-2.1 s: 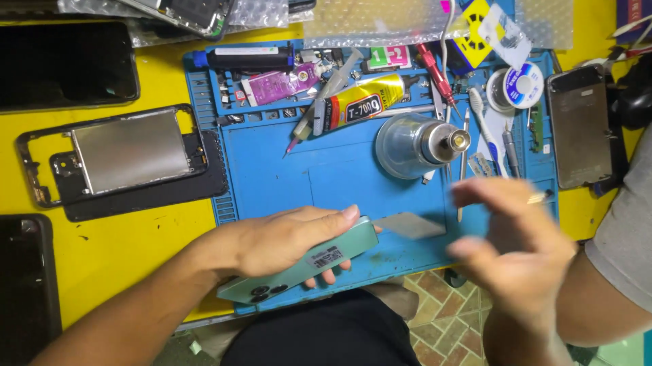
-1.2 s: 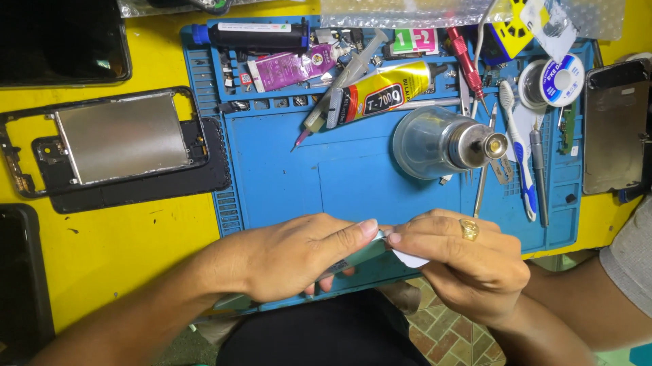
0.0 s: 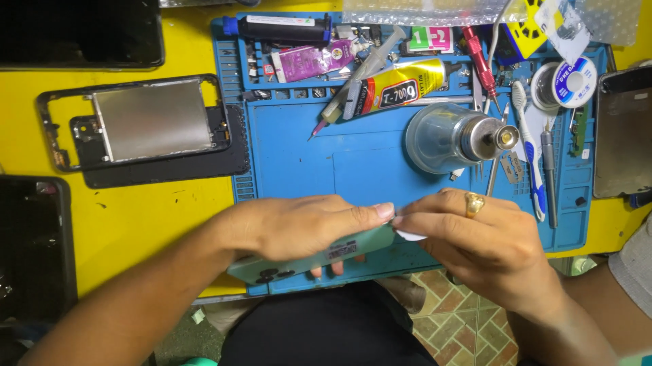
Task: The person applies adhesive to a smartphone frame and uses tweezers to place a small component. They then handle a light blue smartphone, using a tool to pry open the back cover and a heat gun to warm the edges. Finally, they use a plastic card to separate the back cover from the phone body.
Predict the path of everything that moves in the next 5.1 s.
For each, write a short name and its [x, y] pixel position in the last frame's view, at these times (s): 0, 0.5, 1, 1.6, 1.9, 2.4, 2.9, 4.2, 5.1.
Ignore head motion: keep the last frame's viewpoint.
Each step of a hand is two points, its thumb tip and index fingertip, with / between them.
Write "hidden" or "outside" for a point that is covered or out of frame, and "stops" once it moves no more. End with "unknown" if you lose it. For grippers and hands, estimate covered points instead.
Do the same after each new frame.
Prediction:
light blue smartphone: [314, 256] [332, 226] [325, 239] [322, 246] [322, 248] [322, 249] [323, 254] [316, 233] [322, 247]
white plastic card: [412, 233] [441, 228] [430, 242] [425, 252] [424, 252] [423, 250] [421, 253] [414, 232] [417, 242]
left hand: [389, 206]/[380, 267] [310, 207]/[356, 204] [318, 248]/[328, 229] [323, 255]/[332, 239] [324, 257]/[332, 239] [326, 257]/[332, 239] [330, 262]/[334, 243] [321, 239]/[326, 222] [329, 255]/[334, 235]
right hand: [410, 234]/[400, 225] [414, 223]/[423, 219] [414, 239]/[420, 228] [417, 240]/[414, 234] [416, 241]/[411, 234] [422, 234]/[409, 232] [423, 234]/[408, 235] [409, 226]/[400, 218] [411, 242]/[406, 230]

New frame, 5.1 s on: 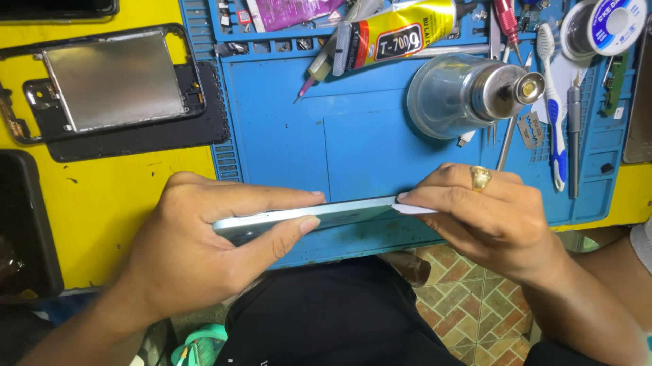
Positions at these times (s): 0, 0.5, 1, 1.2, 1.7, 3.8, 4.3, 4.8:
light blue smartphone: [304, 217] [302, 224] [301, 233] [300, 226] [297, 231] hidden hidden [325, 177]
white plastic card: [415, 209] [403, 218] [394, 222] [395, 219] [400, 225] hidden hidden hidden
left hand: [311, 226]/[317, 203] [310, 232]/[316, 212] [316, 241]/[322, 218] [314, 233]/[317, 212] [309, 241]/[312, 220] unknown
right hand: [408, 210]/[403, 196] [405, 208]/[396, 200] [405, 209]/[392, 204] [400, 209]/[389, 203] [397, 218]/[386, 209] unknown

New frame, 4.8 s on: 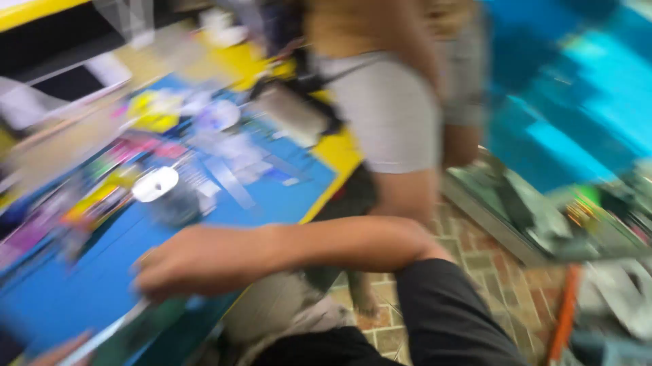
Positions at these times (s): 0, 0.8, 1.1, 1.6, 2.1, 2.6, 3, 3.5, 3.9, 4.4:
light blue smartphone: [112, 333] outside outside outside outside outside outside outside outside outside
white plastic card: hidden [113, 325] [111, 331] [118, 333] [119, 332] [108, 341] [111, 326] [119, 328] [98, 329] [166, 264]
left hand: outside/[95, 331] outside outside outside outside outside outside [89, 362]/[104, 343] [107, 345]/[119, 338] [104, 333]/[122, 330]
right hand: [149, 299]/[151, 298] [168, 301]/[140, 310] [165, 306]/[137, 315] [170, 294]/[141, 315] [178, 298]/[147, 313] [164, 301]/[137, 321] [168, 307]/[140, 312] [178, 297]/[150, 314] [165, 309]/[149, 316] [218, 249]/[204, 243]

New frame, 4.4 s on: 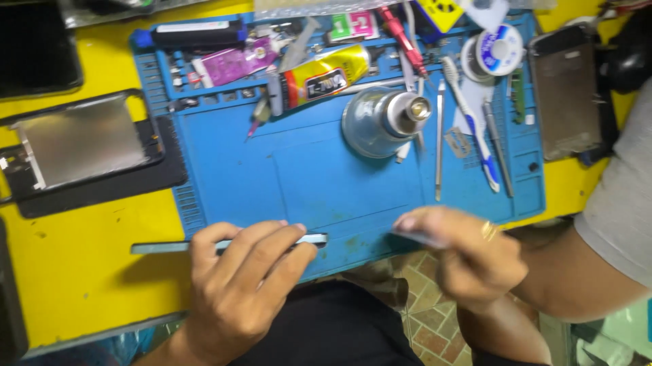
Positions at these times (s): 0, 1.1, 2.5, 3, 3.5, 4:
light blue smartphone: [229, 245] [236, 237] [236, 232] stops
white plastic card: [420, 238] [483, 101] stops
razor blade: [457, 143] [460, 147] [331, 246] stops
left hand: [305, 252]/[312, 252] [300, 244]/[313, 253] [299, 240]/[310, 242] [301, 240]/[310, 244] stops
right hand: [443, 234]/[432, 215] [460, 160]/[470, 150] [346, 247]/[338, 232] stops

